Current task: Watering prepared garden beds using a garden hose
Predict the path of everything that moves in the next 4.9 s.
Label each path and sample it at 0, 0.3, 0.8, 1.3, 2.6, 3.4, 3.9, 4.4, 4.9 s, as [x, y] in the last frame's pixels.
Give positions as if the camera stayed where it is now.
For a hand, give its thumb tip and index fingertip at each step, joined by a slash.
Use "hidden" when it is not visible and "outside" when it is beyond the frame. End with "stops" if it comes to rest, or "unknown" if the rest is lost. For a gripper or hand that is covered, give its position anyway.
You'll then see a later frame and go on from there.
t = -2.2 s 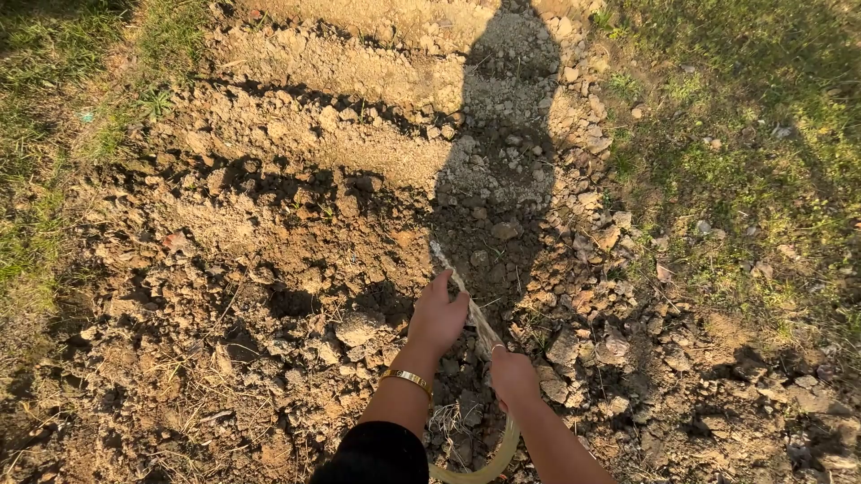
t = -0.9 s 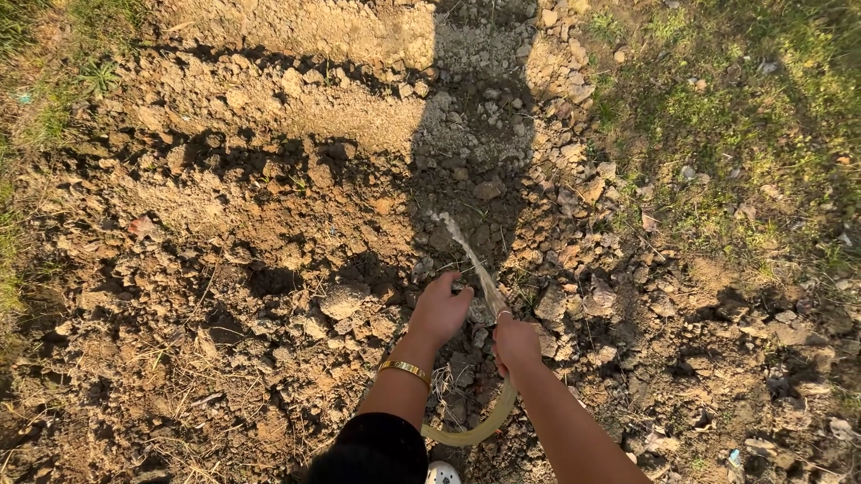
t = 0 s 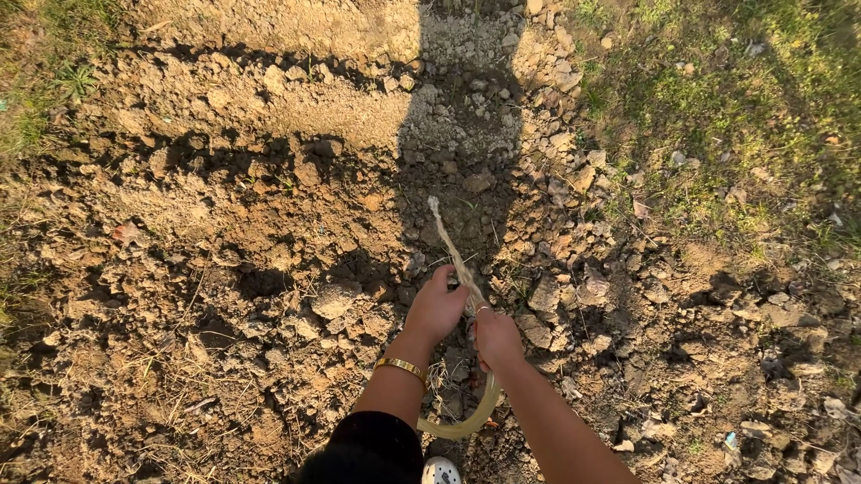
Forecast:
yellow garden hose: [487, 403] [476, 393] [490, 385] [520, 402] [534, 404] [493, 398] [470, 384] [443, 364] [408, 359]
left hand: [469, 286]/[456, 268] [466, 292]/[459, 297] [488, 322]/[491, 311] [522, 355]/[538, 331] [551, 373]/[553, 337] [490, 361]/[494, 331] [463, 347]/[467, 315] [437, 321]/[445, 300] [399, 305]/[408, 298]
right hand: [485, 308]/[471, 335] [475, 299]/[462, 326] [507, 306]/[490, 326] [550, 327]/[526, 349] [560, 330]/[538, 350] [503, 319]/[489, 343] [483, 302]/[468, 325] [459, 280]/[444, 302] [412, 276]/[397, 303]

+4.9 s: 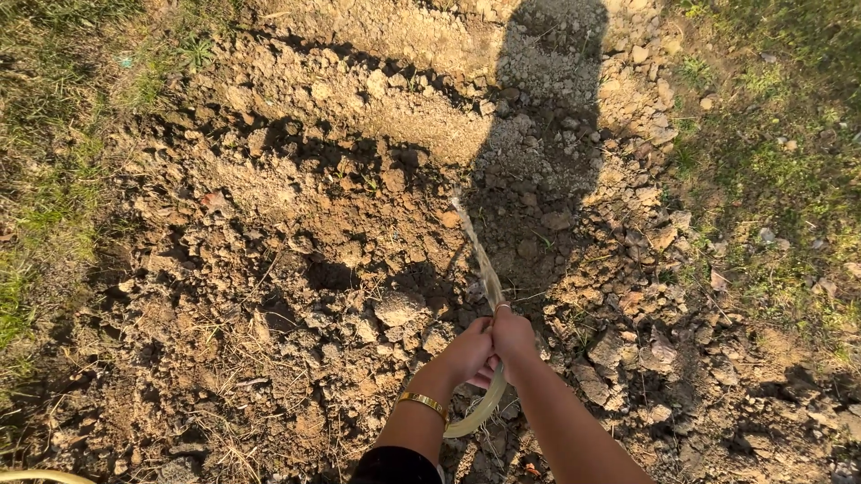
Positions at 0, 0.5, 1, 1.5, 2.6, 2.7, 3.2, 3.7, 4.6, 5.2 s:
yellow garden hose: [494, 393] [476, 394] [455, 387] [443, 375] [438, 358] [443, 359] [458, 364] [461, 356] [461, 325] [466, 335]
left hand: [503, 338]/[503, 331] [479, 334]/[485, 334] [450, 323]/[454, 324] [419, 301]/[427, 309] [407, 292]/[413, 300] [414, 294]/[421, 301] [441, 299]/[448, 306] [450, 290]/[453, 298] [449, 261]/[453, 271] [446, 281]/[458, 297]
right hand: [504, 308]/[488, 333] [480, 310]/[469, 338] [453, 306]/[447, 330] [433, 300]/[425, 318] [414, 286]/[414, 310] [425, 288]/[416, 312] [447, 290]/[442, 311] [456, 286]/[450, 307] [443, 259]/[441, 285] [455, 272]/[448, 289]

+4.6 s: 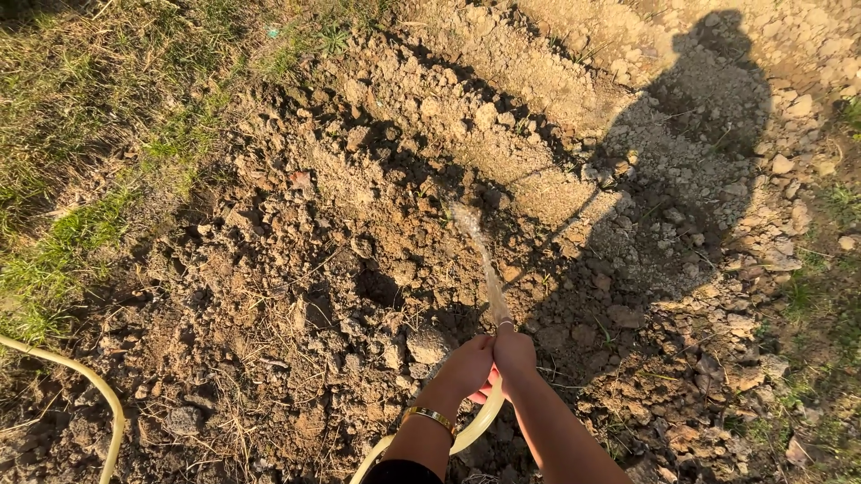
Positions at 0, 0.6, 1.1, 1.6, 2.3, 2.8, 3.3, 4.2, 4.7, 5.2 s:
yellow garden hose: [491, 406] [491, 413] [465, 402] [450, 383] [437, 373] [427, 370] [410, 358] [400, 345] [408, 336] [423, 330]
left hand: [503, 338]/[502, 345] [490, 351]/[497, 370] [460, 336]/[467, 350] [447, 313]/[452, 324] [432, 300]/[437, 313] [422, 297]/[428, 312] [397, 290]/[404, 300] [392, 272]/[402, 285] [403, 270]/[414, 291] [419, 264]/[431, 286]
right hand: [496, 327]/[484, 350] [502, 340]/[489, 354] [471, 326]/[463, 343] [459, 311]/[453, 326] [451, 302]/[441, 320] [436, 299]/[428, 317] [417, 285]/[409, 306] [416, 277]/[403, 295] [421, 264]/[412, 285] [438, 261]/[431, 281]

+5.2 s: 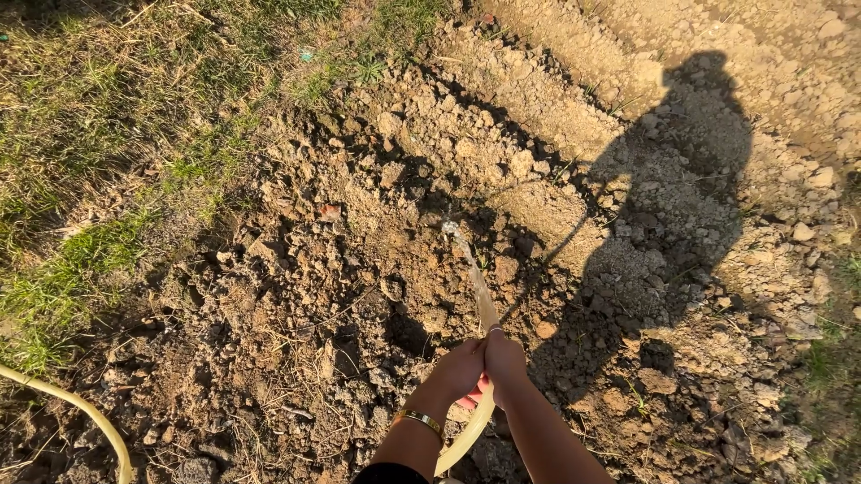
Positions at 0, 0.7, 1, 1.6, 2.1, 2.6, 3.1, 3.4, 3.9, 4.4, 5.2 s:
yellow garden hose: [483, 410] [471, 400] [466, 396] [455, 384] [463, 381] [472, 382] [468, 381] [461, 373] [458, 362] [451, 363] [426, 349]
left hand: [485, 341]/[493, 362] [464, 335]/[472, 351] [454, 336]/[464, 350] [438, 322]/[450, 336] [449, 316]/[461, 329] [464, 314]/[477, 328] [455, 314]/[463, 314] [445, 311]/[448, 299] [451, 287]/[452, 291] [436, 287]/[440, 291] [407, 277]/[413, 283]
right hand: [493, 330]/[489, 353] [467, 326]/[468, 341] [458, 321]/[458, 340] [445, 308]/[440, 328] [456, 302]/[453, 325] [475, 300]/[466, 323] [463, 305]/[455, 324] [452, 291]/[442, 319] [446, 280]/[444, 310] [442, 273]/[436, 302] [416, 263]/[410, 294]

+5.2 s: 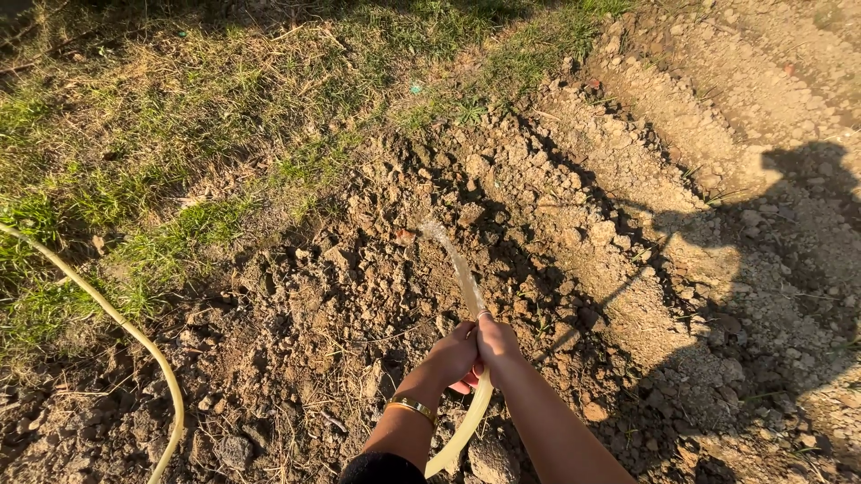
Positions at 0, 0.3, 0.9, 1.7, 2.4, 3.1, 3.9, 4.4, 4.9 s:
yellow garden hose: [479, 402] [476, 401] [471, 388] [468, 377] [486, 382] [494, 395] [503, 434] [511, 461] outside
left hand: [477, 327]/[479, 332] [476, 327]/[478, 331] [472, 313]/[474, 315] [472, 305]/[476, 309] [493, 312]/[497, 318] [504, 328]/[515, 334] [516, 369]/[524, 375] [524, 396]/[531, 404] [525, 419]/[530, 426]
right hand: [486, 313]/[474, 342] [485, 313]/[473, 342] [479, 301]/[465, 330] [477, 293]/[462, 326] [501, 303]/[485, 337] [519, 318]/[501, 340] [526, 366]/[513, 380] [535, 389]/[514, 402] [533, 410]/[514, 424]

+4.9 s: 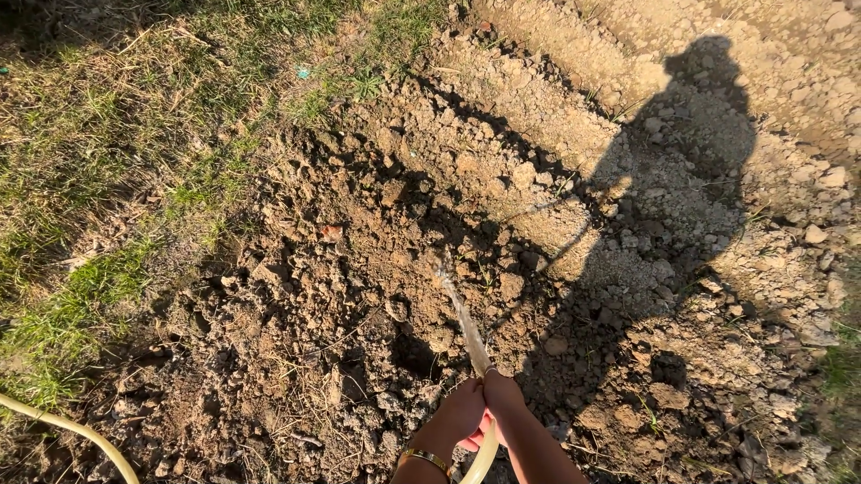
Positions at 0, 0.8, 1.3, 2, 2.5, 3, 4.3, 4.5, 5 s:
yellow garden hose: [487, 449] [512, 467] [530, 461] outside outside outside outside outside outside
left hand: [479, 385]/[488, 389] [508, 400]/[519, 403] [535, 394]/[543, 399] [563, 435]/[572, 434] [574, 468]/[577, 450] outside outside outside outside
right hand: [490, 371]/[476, 390] [517, 388]/[502, 405] [541, 380]/[523, 401] [567, 424]/[552, 439] [565, 470]/outside outside outside outside outside

